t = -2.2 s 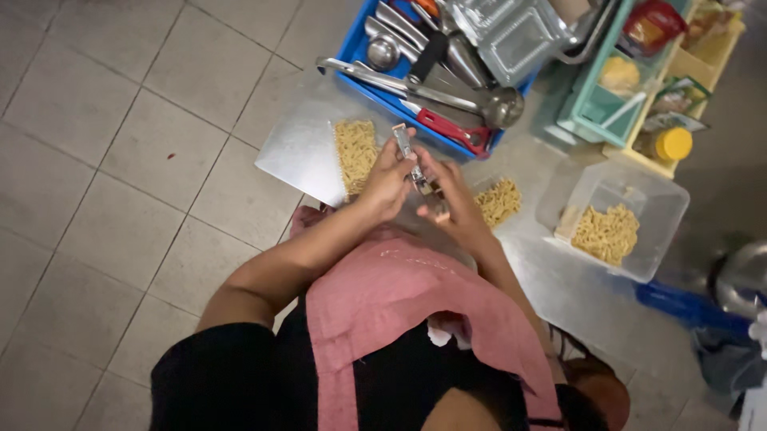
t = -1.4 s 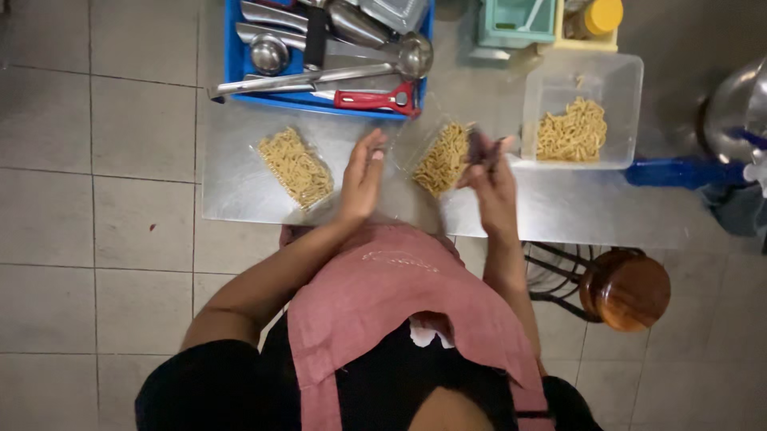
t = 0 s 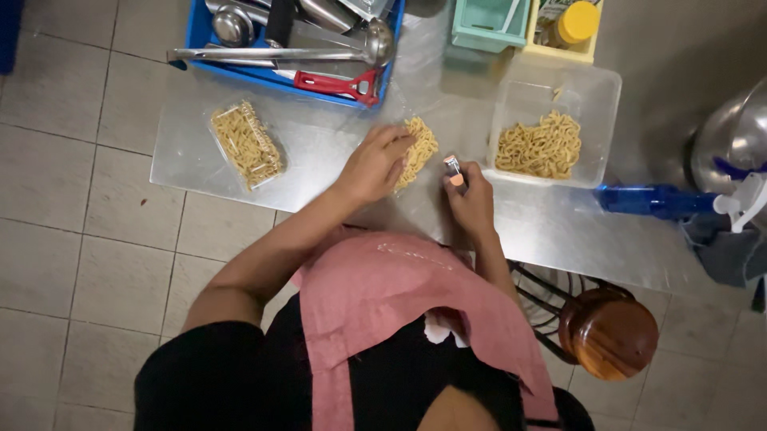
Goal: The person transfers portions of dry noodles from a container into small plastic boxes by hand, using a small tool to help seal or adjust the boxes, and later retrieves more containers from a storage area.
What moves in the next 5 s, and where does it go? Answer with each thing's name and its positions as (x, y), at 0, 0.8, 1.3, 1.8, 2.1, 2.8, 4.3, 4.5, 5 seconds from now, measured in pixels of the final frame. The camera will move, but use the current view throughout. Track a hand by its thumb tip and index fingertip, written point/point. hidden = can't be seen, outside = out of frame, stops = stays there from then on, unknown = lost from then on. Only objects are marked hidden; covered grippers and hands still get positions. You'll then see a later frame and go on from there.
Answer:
small metal stapler with orange tips: (454, 174) (459, 174) (458, 173) (467, 172) (469, 168) (471, 179) (473, 186) stops
small clear box of noodles: (413, 151) (415, 163) (408, 165) (411, 161) (419, 155) (411, 164) (430, 164) stops
pinch of dry noodles: hidden hidden hidden hidden hidden hidden (503, 133) (447, 151) (455, 143)
left hand: (401, 160)/(412, 141) (403, 165)/(403, 156) (403, 156)/(413, 138) (382, 121)/(383, 142) (413, 168)/(396, 146) (398, 137)/(400, 125) (391, 125)/(410, 129) stops
right hand: (446, 178)/(456, 170) (446, 176)/(458, 176) (447, 176)/(458, 175) (451, 176)/(455, 174) (451, 171)/(450, 167) (467, 196)/(480, 161) (507, 135)/(512, 125) (445, 156)/(446, 148) (457, 139)/(460, 135)

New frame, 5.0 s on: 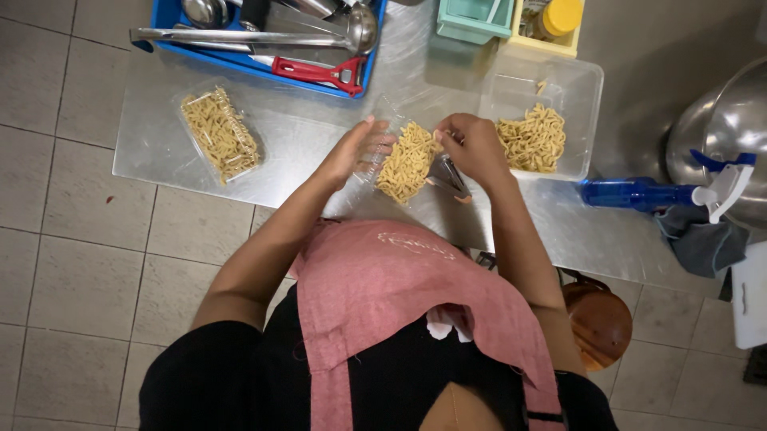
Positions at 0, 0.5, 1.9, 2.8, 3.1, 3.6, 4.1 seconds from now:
small metal stapler with orange tips: (452, 180) (452, 180) (452, 180) hidden hidden hidden (434, 179)
small clear box of noodles: (405, 162) (406, 162) (401, 153) (407, 146) (404, 145) (407, 144) (384, 127)
left hand: (368, 119)/(388, 125) (369, 119)/(389, 125) (373, 120)/(389, 118) (411, 152)/(384, 117) (408, 154)/(387, 115) (414, 148)/(393, 113) (395, 136)/(366, 94)
right hand: (438, 136)/(440, 131) (436, 144)/(436, 134) (446, 128)/(440, 118) (436, 142)/(444, 119) (436, 137)/(443, 118) (443, 135)/(441, 125) (436, 186)/(444, 158)

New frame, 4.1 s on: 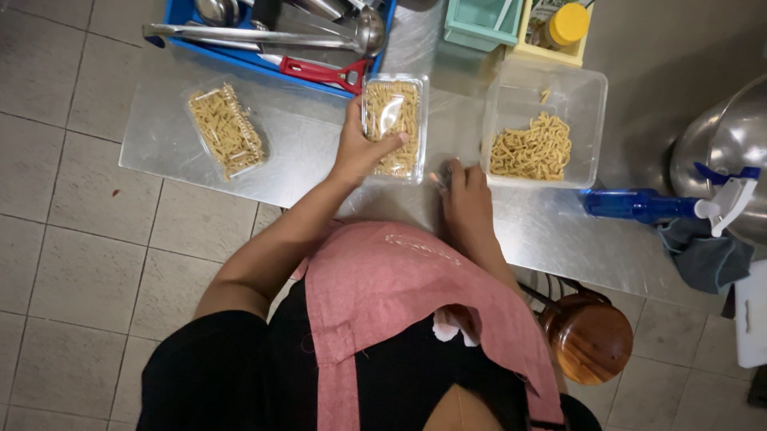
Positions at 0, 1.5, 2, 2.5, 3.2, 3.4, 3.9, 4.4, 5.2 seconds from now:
small metal stapler with orange tips: (441, 180) (451, 168) (456, 170) (445, 168) (458, 170) (457, 172) (452, 174) (447, 177) (438, 171)
small clear box of noodles: (393, 127) (409, 139) (411, 143) (417, 138) (423, 140) (425, 141) (424, 142) (422, 145) (411, 141)
left hand: (403, 136)/(376, 94) (416, 153)/(395, 101) (418, 157)/(401, 105) (420, 159)/(403, 97) (426, 162)/(413, 99) (426, 165)/(413, 101) (428, 167)/(415, 104) (422, 169)/(414, 108) (414, 166)/(403, 109)
right hand: (442, 188)/(451, 160) (460, 157)/(441, 157) (477, 153)/(447, 154) (444, 177)/(437, 159) (444, 179)/(446, 156) (443, 183)/(446, 160) (439, 187)/(445, 167) (434, 183)/(438, 171) (427, 176)/(429, 171)

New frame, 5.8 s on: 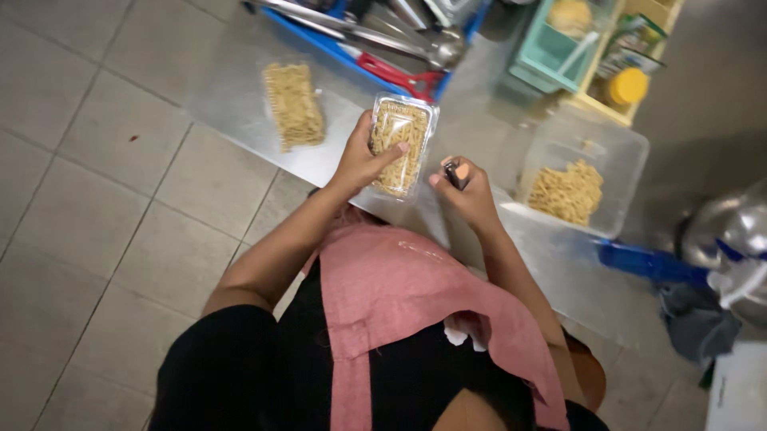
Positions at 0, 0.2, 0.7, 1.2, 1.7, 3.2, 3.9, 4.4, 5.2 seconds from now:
small metal stapler with orange tips: (455, 174) (409, 152) (331, 103) (373, 134) (498, 232) (708, 362) (509, 214) (502, 144) (500, 157)
small clear box of noodles: (399, 145) (319, 119) (287, 97) (341, 118) (469, 147) (745, 181) stops
small clear box of noodles: (294, 105) (294, 105) (294, 105) (334, 107) (485, 164) (726, 183) stops
stack of empty clear clamshell boxes: (455, 10) (455, 10) (455, 10) (455, 10) (455, 10) (455, 10) (455, 10) (455, 10) outside
left hand: (403, 145)/(391, 116) (325, 113)/(299, 85) (288, 103)/(263, 85) (341, 123)/(328, 98) (475, 146)/(473, 114) outside (503, 133)/(507, 124) outside outside
right hand: (433, 179)/(439, 173) (388, 149)/(397, 162) (311, 102)/(317, 108) (348, 130)/(367, 131) (478, 217)/(490, 209) (687, 359)/(687, 343) (512, 218)/(515, 188) (497, 156)/(512, 127) outside

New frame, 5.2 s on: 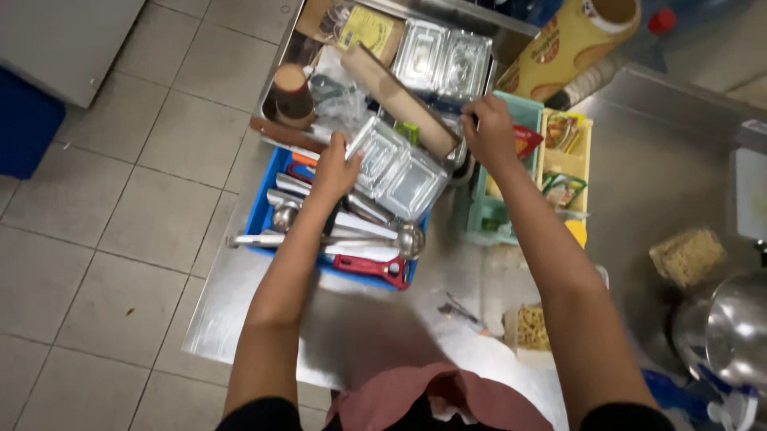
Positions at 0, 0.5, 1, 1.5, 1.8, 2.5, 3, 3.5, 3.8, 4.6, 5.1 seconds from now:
single empty clear clamshell box: (443, 62) (443, 62) (443, 62) (443, 62) (443, 62) (443, 62) (443, 62) (443, 62) (443, 62) (443, 62) (446, 37)
right hand: (464, 118)/(466, 112) (456, 88)/(458, 88) (456, 86)/(457, 87) (438, 80)/(439, 66) (414, 76)/(419, 74) (413, 73)/(418, 73) (412, 75)/(418, 74) (414, 73)/(418, 73) (417, 69)/(420, 71) (416, 66)/(396, 42) (404, 66)/(399, 47)

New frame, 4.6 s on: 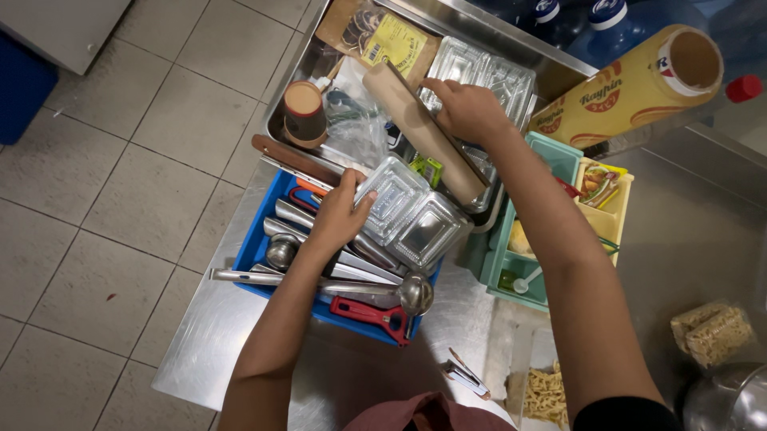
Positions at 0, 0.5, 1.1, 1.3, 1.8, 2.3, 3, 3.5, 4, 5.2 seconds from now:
stack of empty clear clamshell boxes: (413, 214) (414, 215) (415, 215) (415, 216) (422, 196) (476, 63) (501, 76) (515, 104) hidden hidden
single empty clear clamshell box: (479, 81) (480, 80) (481, 80) (481, 80) (519, 62) (555, 65) (674, 69) (666, 113) (443, 340) outside
left hand: (374, 193)/(362, 183) (374, 194)/(362, 183) (376, 195)/(363, 184) (376, 194)/(364, 185) (374, 175)/(364, 167) (421, 64)/(405, 54) (457, 74)/(443, 65) (476, 102)/(467, 83) (409, 310)/(423, 276) outside/(377, 424)
right hand: (446, 107)/(427, 80) (433, 108)/(430, 87) (432, 107)/(428, 85) (436, 96)/(432, 83) (518, 82)/(520, 81) (546, 91)/(543, 91) (657, 142)/(654, 130) (681, 183)/(676, 176) (493, 398)/(487, 398) outside/(568, 409)

